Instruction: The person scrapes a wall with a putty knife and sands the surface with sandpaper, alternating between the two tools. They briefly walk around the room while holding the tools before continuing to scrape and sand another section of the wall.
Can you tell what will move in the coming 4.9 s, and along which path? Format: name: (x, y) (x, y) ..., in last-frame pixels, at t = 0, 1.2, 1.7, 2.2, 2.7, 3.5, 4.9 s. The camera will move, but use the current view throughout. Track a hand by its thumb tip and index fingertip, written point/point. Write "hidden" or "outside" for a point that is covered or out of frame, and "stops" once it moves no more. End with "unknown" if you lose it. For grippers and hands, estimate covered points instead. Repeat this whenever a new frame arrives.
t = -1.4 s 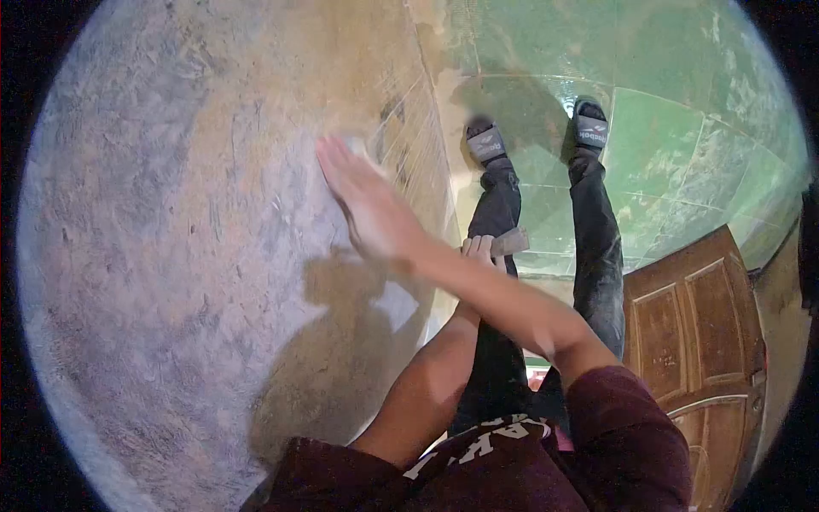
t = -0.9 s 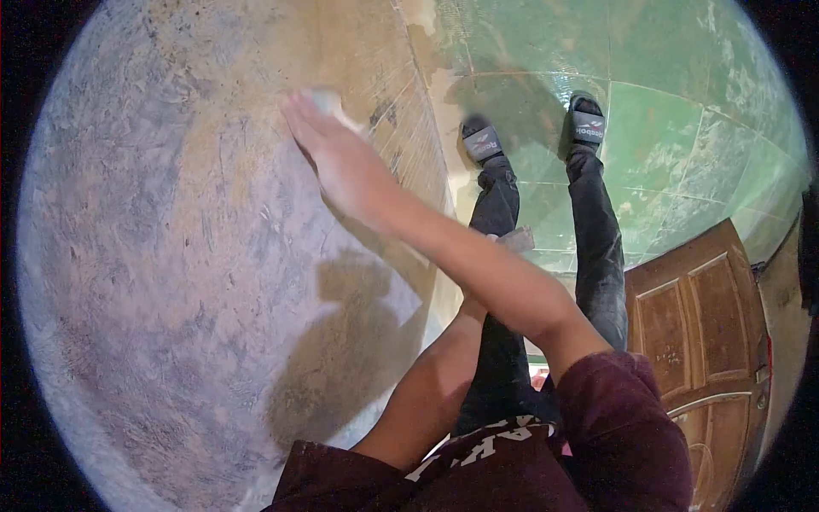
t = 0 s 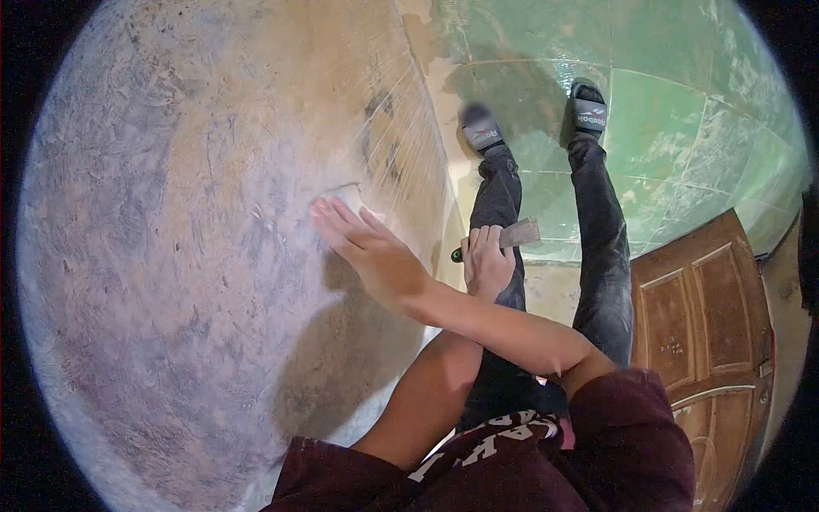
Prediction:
piece of sandpaper: (340, 205) (325, 214) (320, 156) (330, 236) (323, 153) (309, 207) (310, 204)
right hand: (342, 247)/(316, 202) (338, 267)/(293, 227) (334, 231)/(293, 172) (342, 287)/(297, 241) (323, 216)/(287, 165) (320, 262)/(273, 213) (325, 261)/(276, 218)

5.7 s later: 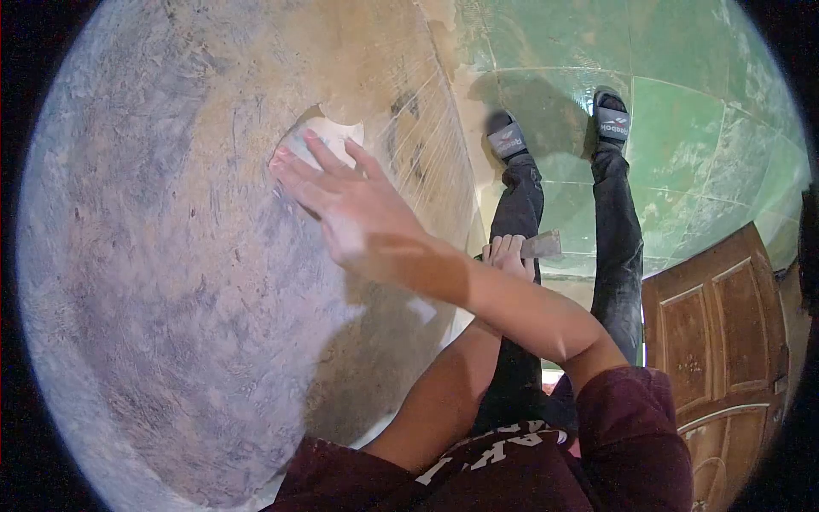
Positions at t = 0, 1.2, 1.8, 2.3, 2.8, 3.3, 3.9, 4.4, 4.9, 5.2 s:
piece of sandpaper: (319, 147) (357, 241) (375, 196) (371, 198) (360, 213) (338, 241) (392, 184) (358, 221) (325, 232) (330, 223)
right hand: (337, 206)/(276, 157) (346, 266)/(331, 222) (343, 205)/(358, 168) (346, 284)/(331, 241) (365, 282)/(351, 229) (351, 291)/(334, 272) (361, 255)/(364, 209) (346, 250)/(350, 209) (323, 245)/(333, 210) (305, 280)/(308, 247)

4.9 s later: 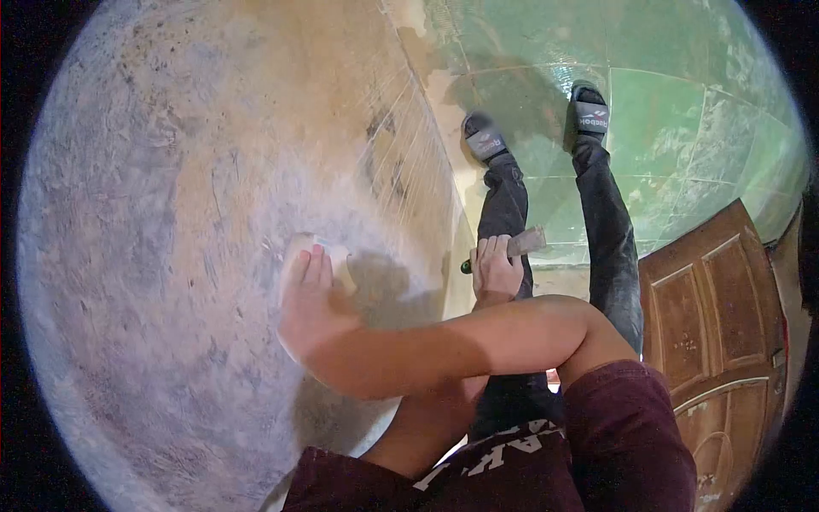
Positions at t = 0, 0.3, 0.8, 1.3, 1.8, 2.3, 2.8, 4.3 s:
piece of sandpaper: (316, 265) (319, 257) (315, 251) (315, 257) (384, 136) (345, 214) (343, 201) (306, 275)
putty knife with dark green handle: (508, 248) (507, 248) (507, 246) (509, 244) (480, 256) (507, 244) stops
right hand: (316, 278)/(321, 243) (303, 315)/(302, 283) (321, 267)/(319, 227) (327, 270)/(317, 256) (383, 173)/(386, 147) (342, 222)/(333, 197) (343, 220)/(330, 187) (342, 270)/(316, 242)

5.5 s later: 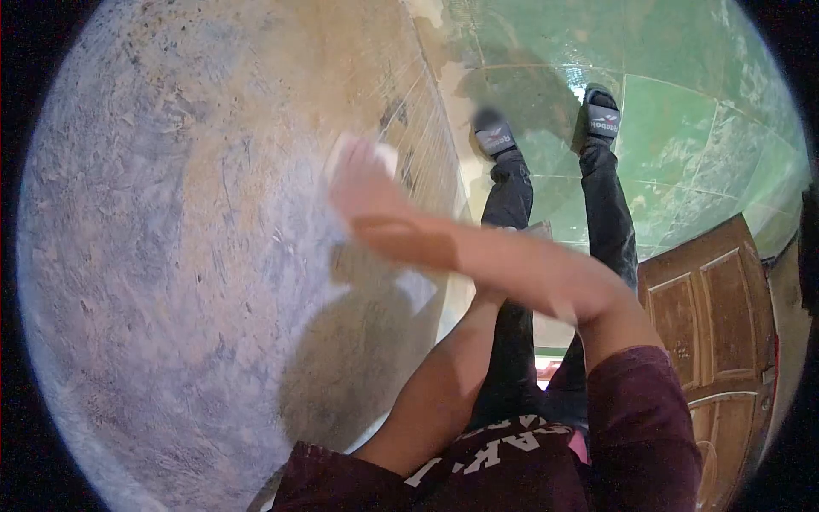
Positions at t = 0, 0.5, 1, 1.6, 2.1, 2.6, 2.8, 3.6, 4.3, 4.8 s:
piece of sandpaper: (361, 161) (349, 202) (323, 256) (322, 246) (335, 245) (350, 116) (303, 176) (271, 208) (286, 334) (220, 244)
putty knife with dark green handle: (527, 233) (514, 240) (517, 240) (513, 241) (517, 246) (479, 252) (486, 250) (519, 243) (502, 237) hidden
left hand: (525, 254)/(520, 244) (521, 249)/(514, 231) (524, 247)/(518, 235) (518, 243)/(511, 235) (527, 258)/(515, 241) (529, 259)/(527, 230) (530, 254)/(524, 229) (525, 252)/(518, 238) (502, 250)/(497, 242) (516, 255)/(510, 244)
right hand: (350, 260)/(342, 241) (342, 233)/(340, 185) (325, 244)/(333, 205) (343, 256)/(339, 227) (359, 278)/(346, 254) (330, 193)/(323, 162) (305, 196)/(308, 147) (317, 233)/(257, 186) (285, 332)/(246, 284) (245, 299)/(214, 238)

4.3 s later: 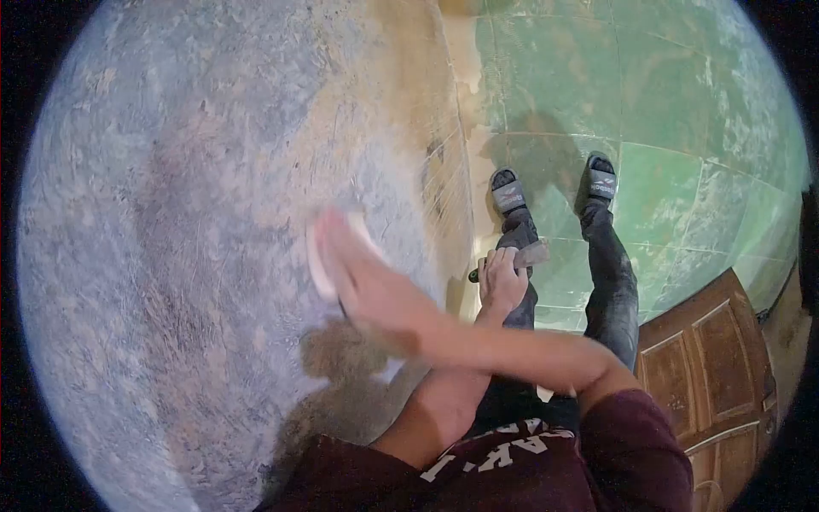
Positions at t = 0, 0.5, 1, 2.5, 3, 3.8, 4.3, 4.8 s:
piece of sandpaper: (342, 251) (333, 143) (307, 136) (330, 143) (345, 259) (300, 248) (285, 190) (281, 96)
putty knife with dark green handle: (513, 261) hidden hidden (516, 259) (520, 261) (507, 255) (508, 245) (517, 263)
left hand: (513, 273)/(508, 266) (525, 276)/(520, 267) (524, 279)/(520, 270) (522, 262)/(518, 253) (525, 264)/(520, 254) (516, 253)/(510, 244) (515, 244)/(509, 234) (527, 263)/(520, 250)
right hand: (340, 252)/(328, 192) (330, 195)/(325, 142) (269, 263)/(305, 127) (297, 282)/(323, 139) (327, 353)/(326, 223) (281, 339)/(264, 190) (275, 290)/(264, 163) (263, 181)/(280, 79)

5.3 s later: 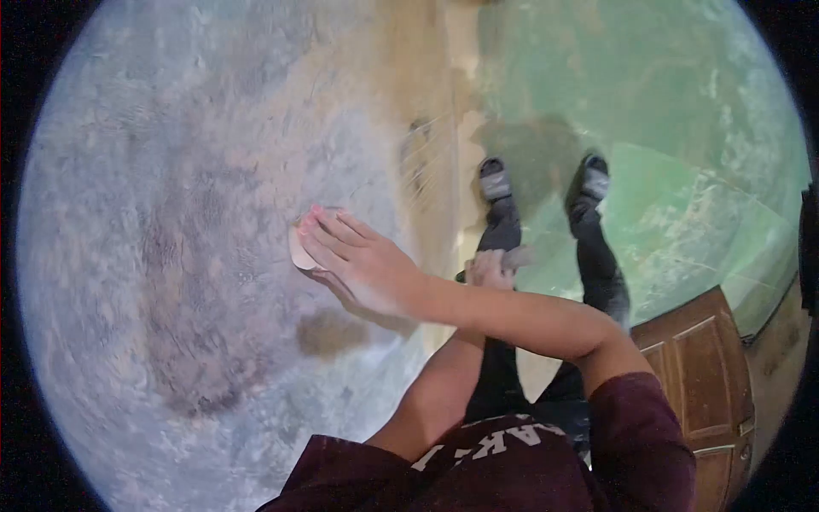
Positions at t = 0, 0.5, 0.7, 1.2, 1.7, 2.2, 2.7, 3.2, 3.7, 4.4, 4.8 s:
piece of sandpaper: (317, 239) (694, 323) (738, 422) hidden hidden hidden hidden hidden hidden hidden hidden
putty knife with dark green handle: (500, 264) (511, 313) (546, 362) hidden hidden hidden hidden hidden hidden hidden hidden
left hand: (507, 264)/(502, 255) (514, 321)/(502, 311) (560, 373)/(548, 350) unknown
right hand: (323, 268)/(306, 230) (703, 308)/(692, 308) (750, 422)/(742, 410) unknown

